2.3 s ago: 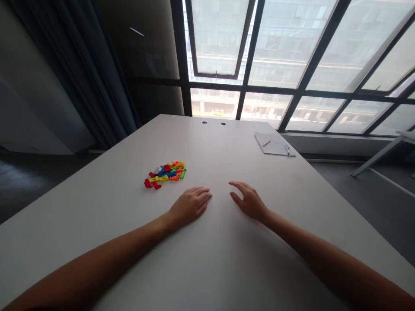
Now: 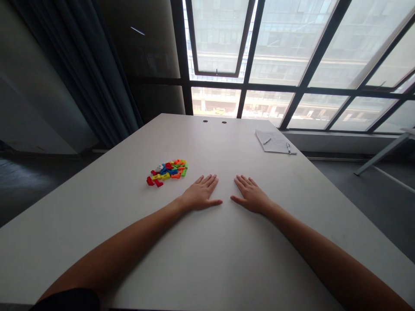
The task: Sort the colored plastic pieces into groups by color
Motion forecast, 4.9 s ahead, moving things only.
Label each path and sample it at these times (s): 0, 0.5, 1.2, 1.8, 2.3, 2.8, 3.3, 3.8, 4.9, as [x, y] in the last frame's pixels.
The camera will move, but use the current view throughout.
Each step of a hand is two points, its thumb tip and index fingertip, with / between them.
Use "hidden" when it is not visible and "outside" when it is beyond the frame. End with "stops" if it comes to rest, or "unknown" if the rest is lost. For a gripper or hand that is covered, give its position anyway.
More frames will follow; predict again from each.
pile of colored plastic pieces: [168, 172] [168, 172] [175, 168] [177, 170] [178, 173] [174, 171] [175, 170] [179, 169] [184, 171]
right hand: [230, 197]/[233, 179] [243, 185]/[236, 177] [246, 182]/[241, 179] [245, 183]/[240, 180] [245, 184]/[241, 181] stops

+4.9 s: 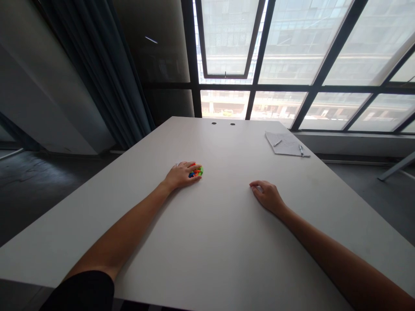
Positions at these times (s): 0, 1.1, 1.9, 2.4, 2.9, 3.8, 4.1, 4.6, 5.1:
pile of colored plastic pieces: [194, 172] [237, 202] [230, 207] stops
white plastic pieces: hidden [222, 191] [222, 195] [222, 195] [221, 195] [219, 194] [216, 191] [214, 189] [212, 189]
left hand: [200, 177]/[201, 167] [252, 219]/[253, 199] [187, 168]/[187, 165] [214, 194]/[219, 192] [215, 195]/[219, 192] [216, 194]/[224, 190] [217, 193]/[220, 190] [215, 192]/[216, 185] [214, 190]/[216, 188]
right hand: [254, 187]/[250, 187] [254, 184]/[251, 180] [253, 184]/[250, 181] [250, 189]/[245, 187] [245, 192]/[239, 191] [244, 193]/[238, 190] [244, 192]/[239, 190] [244, 192]/[239, 189] [245, 190]/[239, 185]

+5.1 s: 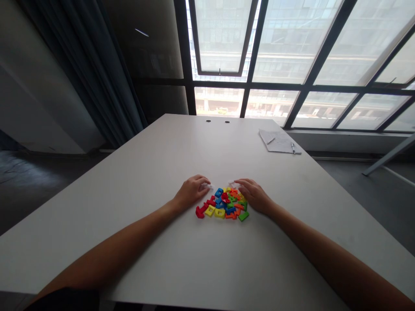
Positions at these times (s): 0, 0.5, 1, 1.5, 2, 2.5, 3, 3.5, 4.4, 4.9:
white plastic pieces: [207, 187] [207, 176] [211, 169] [212, 167] [210, 166] [206, 164] stops
small white plastic piece: [233, 185] [227, 180] [221, 170] [217, 168] [213, 167] [210, 165] stops
yellow plastic piece: [228, 190] [228, 190] [228, 190] [228, 190] [228, 190] [228, 190] [228, 190] [228, 190] [227, 190] [229, 171]
left hand: [208, 188]/[210, 186] [209, 177]/[210, 175] [212, 172]/[216, 163] [212, 171]/[214, 164] [210, 168]/[212, 164] [204, 167]/[207, 159] [203, 167]/[206, 159] [204, 167]/[207, 159] [207, 188]/[215, 181] [203, 188]/[213, 182]
right hand: [239, 187]/[233, 183] [234, 180]/[226, 181] [226, 172]/[221, 168] [224, 171]/[216, 166] [221, 170]/[213, 164] [219, 168]/[210, 163] [216, 165]/[211, 163] [214, 166]/[212, 166] [231, 191]/[226, 188] [233, 171]/[231, 169]

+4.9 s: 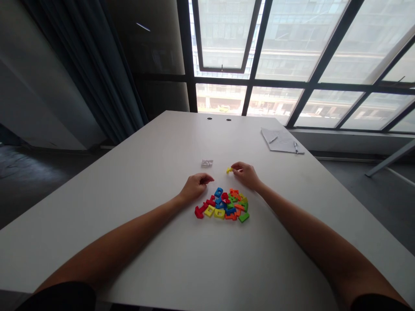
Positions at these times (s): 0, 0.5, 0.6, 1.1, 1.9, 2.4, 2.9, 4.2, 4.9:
yellow plastic piece: [230, 170] [226, 159] stops
yellow plastic piece: [243, 198] [243, 198] [243, 198] [243, 198] [242, 192] [230, 167] [226, 163] stops
yellow square plastic piece: [220, 213] [220, 213] [220, 213] [220, 213] [220, 213] [220, 213] [220, 213] [234, 175] [228, 166]
right hand: [234, 171]/[231, 169] [230, 162]/[226, 159] [230, 162]/[227, 159] [247, 194]/[244, 193] [245, 195]/[242, 192] [233, 167]/[230, 164] [232, 167]/[228, 165] [235, 177]/[232, 174] [231, 169]/[232, 164]

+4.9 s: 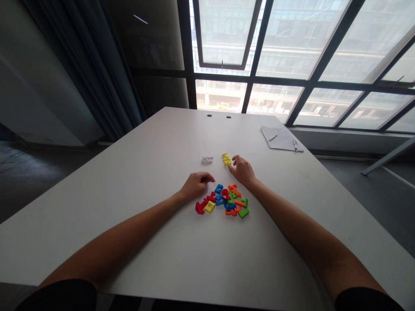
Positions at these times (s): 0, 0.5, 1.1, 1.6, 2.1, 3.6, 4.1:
yellow square plastic piece: [209, 206] [209, 207] [218, 206] [229, 168] stops
orange plastic piece: [232, 187] [232, 187] [232, 187] [232, 187] [232, 187] [242, 158] [241, 156]
right hand: [231, 165]/[232, 161] [213, 212]/[210, 212] [221, 208]/[221, 207] [231, 172]/[231, 164] [233, 175]/[231, 174] [244, 159]/[241, 158] [246, 159]/[245, 155]

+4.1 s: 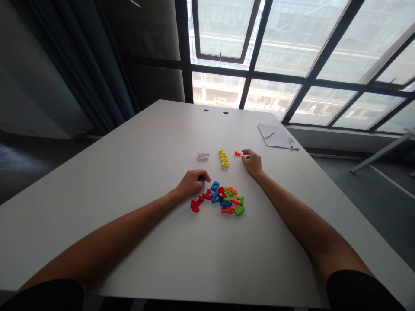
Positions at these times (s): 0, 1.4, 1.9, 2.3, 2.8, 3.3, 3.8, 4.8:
orange plastic piece: [233, 191] [237, 158] stops
orange plastic piece: [235, 201] [235, 201] [235, 201] [235, 200] [238, 192] [239, 163] stops
right hand: [242, 156]/[241, 152] [241, 158]/[237, 160] [236, 163]/[233, 163] [238, 206]/[230, 202] [240, 191]/[238, 189] [242, 163]/[242, 162] [241, 159]/[243, 162] [232, 217]/[229, 217]

